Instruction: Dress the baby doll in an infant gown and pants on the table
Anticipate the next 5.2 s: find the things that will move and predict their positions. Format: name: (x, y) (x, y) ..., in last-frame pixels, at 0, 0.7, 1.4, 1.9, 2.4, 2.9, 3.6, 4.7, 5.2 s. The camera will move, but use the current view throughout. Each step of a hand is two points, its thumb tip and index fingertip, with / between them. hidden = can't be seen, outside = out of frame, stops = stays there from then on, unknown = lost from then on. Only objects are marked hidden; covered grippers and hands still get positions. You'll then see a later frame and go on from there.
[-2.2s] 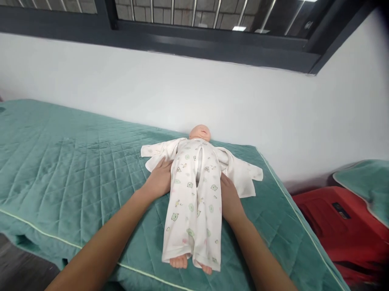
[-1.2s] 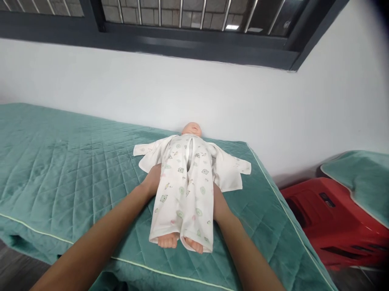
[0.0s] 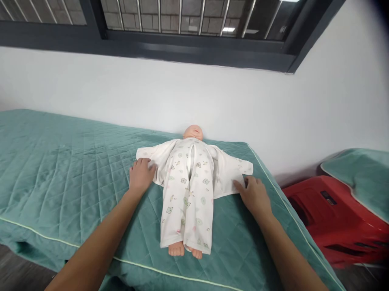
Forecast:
white infant gown with green animal print: (216, 164) (201, 161) (193, 161) (193, 165) (194, 166) (194, 166) (193, 166) stops
left hand: (155, 164)/(151, 161) (151, 157)/(149, 162) (187, 143)/(191, 141) (193, 138)/(195, 140) (191, 138)/(192, 138) (191, 141)/(193, 137) (188, 144)/(194, 139) (189, 144)/(193, 144) (191, 149)/(193, 148)
right hand: (238, 180)/(243, 180) (200, 179)/(200, 181) (197, 139)/(201, 144) (197, 134)/(197, 139) (194, 137)/(193, 138) (192, 142)/(194, 140) (194, 149)/(192, 142) (195, 150)/(196, 149) (195, 154)/(196, 152)

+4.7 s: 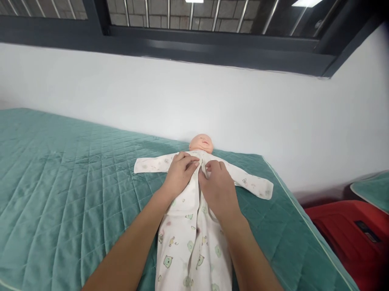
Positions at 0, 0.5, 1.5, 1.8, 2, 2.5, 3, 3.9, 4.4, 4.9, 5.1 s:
left hand: (197, 161)/(202, 161) (200, 167)/(201, 165) (198, 163)/(200, 166) (199, 163)/(199, 167) (199, 163)/(199, 167) (200, 163)/(199, 171) (198, 165)/(198, 165) (200, 182)/(199, 184) (201, 180)/(197, 185) (201, 183)/(198, 184) (199, 186)/(200, 185)
right hand: (205, 169)/(205, 168) (204, 173)/(205, 171) (204, 165)/(204, 165) (205, 164)/(204, 164) (202, 166)/(203, 164) (199, 170)/(203, 165) (199, 171)/(201, 163) (205, 178)/(217, 190) (203, 171)/(211, 188) (203, 169)/(206, 182) (204, 169)/(207, 182)

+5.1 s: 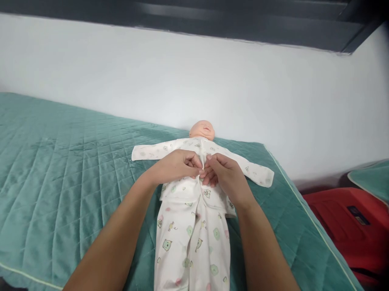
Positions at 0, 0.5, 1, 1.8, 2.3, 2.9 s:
left hand: (201, 172)/(201, 171) (194, 172)/(201, 168) (196, 162)/(195, 160) (204, 150)/(208, 141) (205, 152)/(207, 138) (206, 155)/(210, 141)
right hand: (206, 154)/(208, 168) (204, 156)/(208, 169) (224, 151)/(220, 162) (209, 158)/(203, 156) (207, 152)/(205, 143) (211, 147)/(201, 142)

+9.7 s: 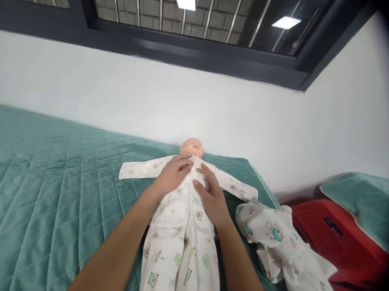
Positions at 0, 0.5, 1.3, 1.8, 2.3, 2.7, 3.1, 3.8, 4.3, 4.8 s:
white infant gown with green animal print: (188, 194) (188, 194) (189, 193) (189, 191) (189, 190) (188, 191) (185, 190) (162, 174) (153, 194) (152, 184)
left hand: (191, 165)/(196, 167) (192, 169)/(194, 170) (190, 190)/(192, 190) (192, 191)/(192, 190) (191, 190)/(191, 191) (193, 191)/(197, 189) (187, 187)/(184, 188) (156, 162)/(154, 166) (166, 165)/(168, 157) (150, 160)/(154, 157)
right hand: (196, 181)/(198, 170) (195, 181)/(193, 171) (195, 189)/(197, 183) (193, 187)/(202, 179) (198, 181)/(199, 178) (194, 180)/(198, 181) (217, 174)/(217, 177) (214, 179)/(214, 168) (212, 175)/(210, 166) (222, 170)/(215, 168)

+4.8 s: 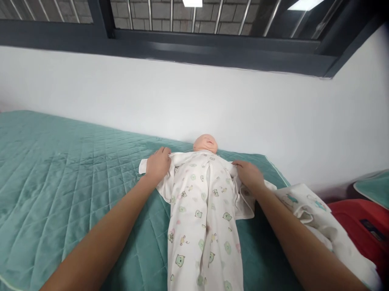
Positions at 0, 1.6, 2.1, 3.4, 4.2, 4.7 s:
baby doll: (204, 188) (217, 192) (212, 192) (202, 189) (197, 188) (191, 183)
white infant gown with green animal print: (169, 179) (173, 180) (171, 183) (235, 197) (231, 196) (230, 188)
left hand: (167, 156)/(171, 154) (159, 162)/(165, 160) (167, 164)/(172, 154) (238, 177)/(234, 174) (231, 174)/(230, 170) (223, 163)/(224, 159)
right hand: (239, 166)/(231, 164) (187, 157)/(187, 152) (178, 164)/(174, 157) (244, 172)/(239, 171) (247, 171)/(241, 174) (253, 173)/(247, 168)

